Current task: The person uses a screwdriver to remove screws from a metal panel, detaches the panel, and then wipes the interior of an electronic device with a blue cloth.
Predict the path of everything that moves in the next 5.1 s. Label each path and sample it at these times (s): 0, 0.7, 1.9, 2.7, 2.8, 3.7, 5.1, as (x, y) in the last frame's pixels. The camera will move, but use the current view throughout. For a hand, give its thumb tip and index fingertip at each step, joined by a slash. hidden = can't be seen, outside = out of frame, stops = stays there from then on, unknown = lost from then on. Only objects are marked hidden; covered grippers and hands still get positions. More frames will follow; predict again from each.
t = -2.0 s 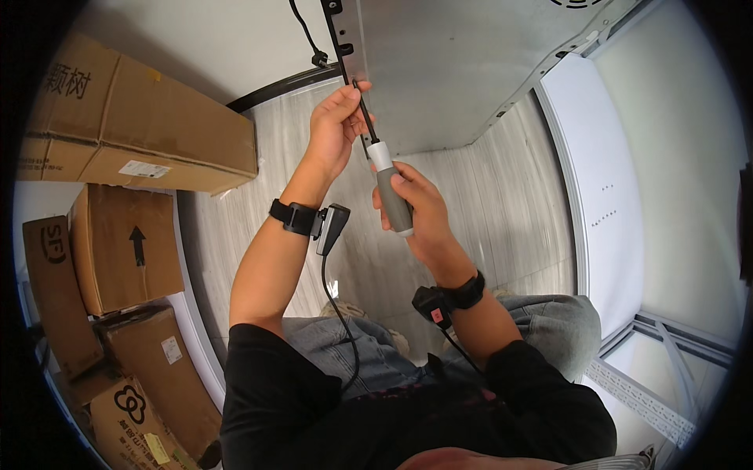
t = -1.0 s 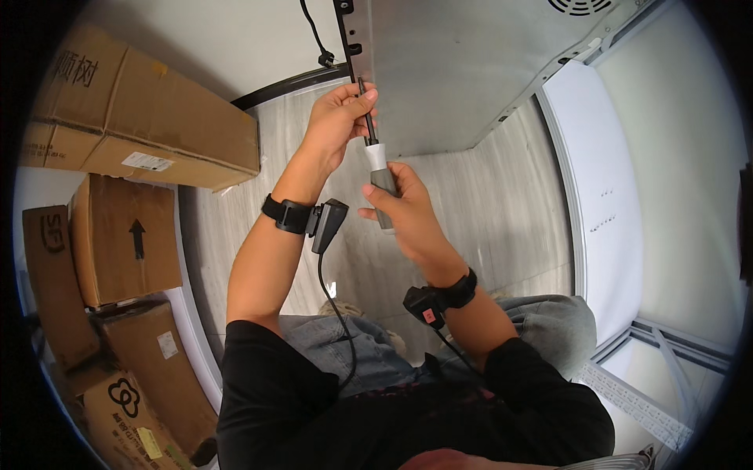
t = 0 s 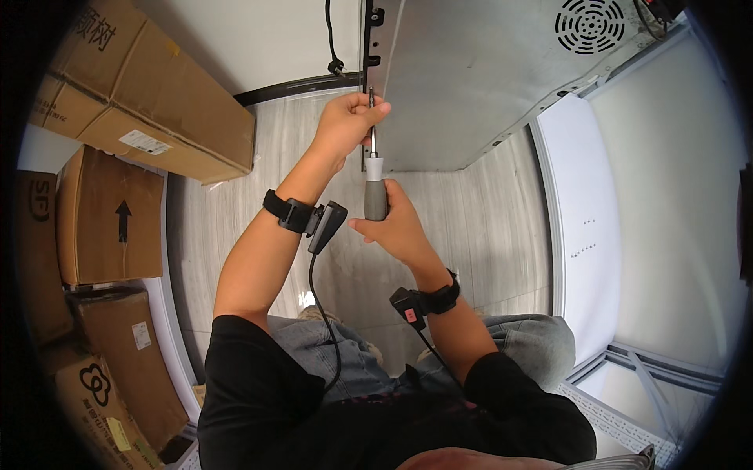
gray-handled screwdriver: (374, 169) (371, 171) (404, 173) (581, 236) (578, 251) (584, 247) (440, 243)
small metal screw: (372, 89) (370, 90) (363, 101) (597, 187) (596, 189) (584, 204) (637, 288)
left hand: (384, 105)/(385, 104) (377, 100)/(381, 104) (364, 90)/(373, 96) (569, 170)/(567, 173) (565, 187)/(565, 188) (559, 206)/(560, 201) (442, 171)/(447, 169)
right hand: (355, 220)/(366, 191) (367, 216)/(361, 190) (408, 217)/(407, 186) (585, 255)/(581, 245) (580, 270)/(577, 260) (584, 263)/(582, 254) (440, 273)/(433, 261)

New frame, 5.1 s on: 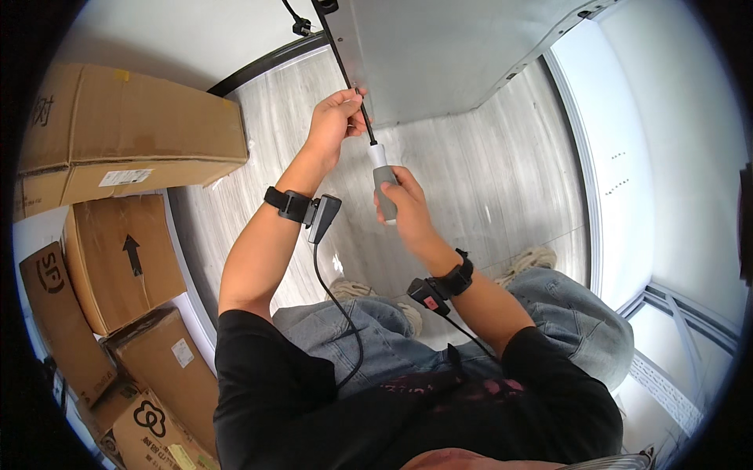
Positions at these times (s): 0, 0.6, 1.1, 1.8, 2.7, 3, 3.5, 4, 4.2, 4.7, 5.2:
gray-handled screwdriver: (379, 159) (378, 157) (366, 157) (368, 158) (371, 156) (369, 159) (368, 159) (364, 162) (365, 164) (455, 137) (645, 126)
small metal screw: hidden (353, 87) (351, 86) (353, 86) (353, 84) (353, 83) (354, 84) (356, 87) (354, 90) (406, 99) (639, 105)
left hand: (359, 97)/(367, 94) (354, 96)/(364, 98) (359, 91)/(360, 97) (361, 92)/(362, 96) (362, 90)/(363, 96) (358, 90)/(360, 94) (353, 91)/(359, 93) (347, 87)/(358, 95) (344, 91)/(357, 94) (383, 95)/(393, 98) (588, 79)/(588, 85)
right hand: (384, 184)/(379, 176) (388, 179)/(377, 172) (357, 188)/(366, 170) (359, 203)/(363, 181) (370, 203)/(362, 176) (370, 203)/(360, 180) (370, 201)/(360, 179) (368, 207)/(365, 186) (370, 209)/(366, 183) (492, 165)/(471, 143) (660, 142)/(655, 149)

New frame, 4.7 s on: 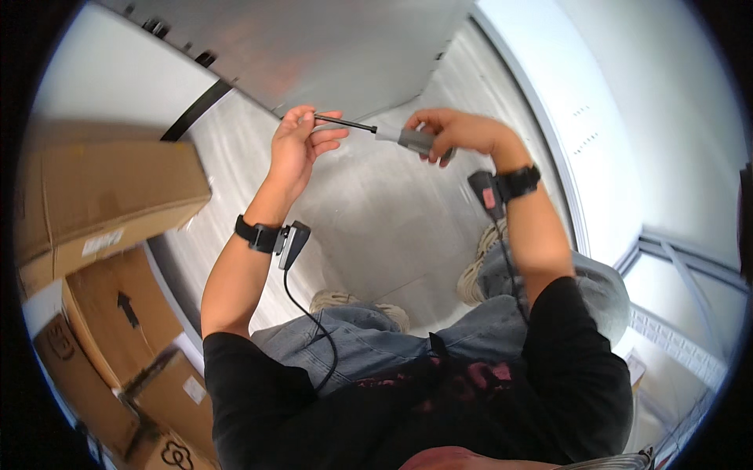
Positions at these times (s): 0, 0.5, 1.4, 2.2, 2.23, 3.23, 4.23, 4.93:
gray-handled screwdriver: (388, 134) (595, 76) (577, 179) (522, 130) (507, 124) (350, 164) (332, 167) (332, 164)
small metal screw: (314, 116) (638, 77) (599, 110) hidden hidden (592, 117) stops
left hand: (308, 111)/(318, 111) (519, 41)/(522, 47) (543, 115)/(544, 110) (483, 101)/(488, 109) (465, 97)/(473, 104) (316, 123)/(321, 120) (312, 116)/(318, 109) (311, 112)/(318, 109)
right hand: (431, 154)/(408, 136) (614, 90)/(612, 98) (580, 190)/(575, 189) (534, 142)/(528, 139) (518, 136)/(513, 134) (360, 182)/(362, 181) (341, 180)/(335, 186) (348, 174)/(334, 185)

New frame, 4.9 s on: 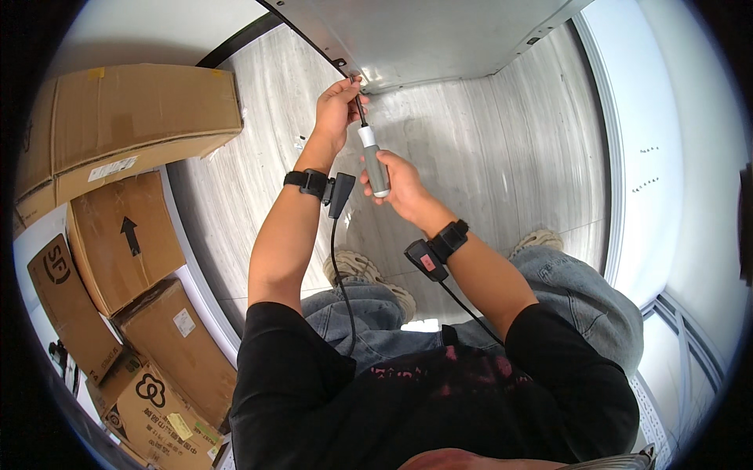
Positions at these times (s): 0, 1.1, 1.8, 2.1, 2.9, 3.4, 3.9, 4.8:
right hand: (380, 152)/(364, 160) (367, 175)/(374, 161) (368, 182)/(374, 161) stops

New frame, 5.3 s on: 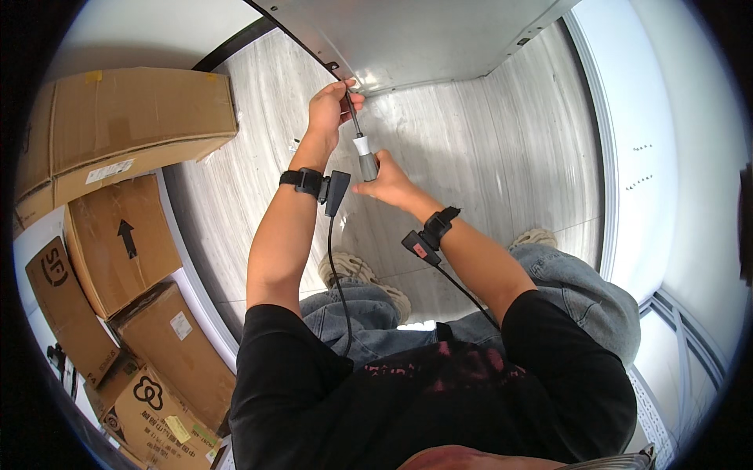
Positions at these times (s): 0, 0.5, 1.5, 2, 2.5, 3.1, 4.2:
gray-handled screwdriver: (362, 146) (414, 143) (595, 192) (589, 185) (495, 145) (397, 148) (396, 143)
small metal screw: (345, 82) (398, 85) (612, 138) (608, 140) hidden hidden hidden
left hand: (341, 84)/(355, 83) (395, 80)/(404, 80) (609, 136)/(610, 133) (604, 136)/(607, 133) (492, 99)/(501, 101) (382, 106)/(389, 105) (381, 103)/(389, 99)
right hand: (356, 186)/(372, 160) (408, 168)/(410, 159) (584, 196)/(586, 198) (579, 189)/(579, 191) (489, 163)/(490, 161) (398, 164)/(400, 163) (404, 159)/(399, 157)

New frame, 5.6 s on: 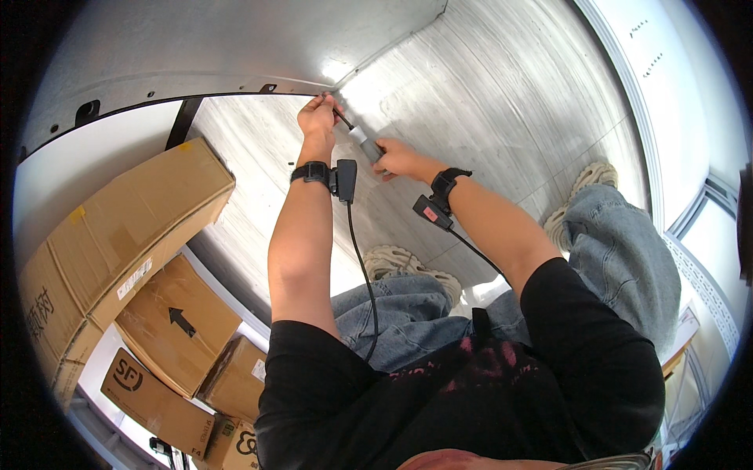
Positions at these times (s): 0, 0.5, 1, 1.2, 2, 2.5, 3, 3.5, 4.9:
gray-handled screwdriver: (358, 135) (356, 138) (358, 137) (356, 138) (359, 141) (440, 112) (573, 96) (576, 101) (436, 84)
small metal screw: (325, 95) (326, 97) (324, 97) (324, 97) (327, 105) (409, 62) (573, 24) (581, 33) hidden
left hand: (333, 95)/(330, 97) (332, 96)/(331, 98) (331, 97)/(329, 98) (331, 97)/(330, 97) (323, 98)/(329, 96) (406, 56)/(410, 56) (574, 24)/(571, 26) (581, 35)/(581, 31) (409, 49)/(410, 48)
right hand: (370, 169)/(372, 156) (367, 173)/(367, 161) (368, 170)/(368, 156) (368, 171)/(368, 155) (373, 177)/(370, 153) (451, 139)/(452, 125) (564, 113)/(569, 108) (568, 118)/(572, 113) (454, 102)/(451, 104)

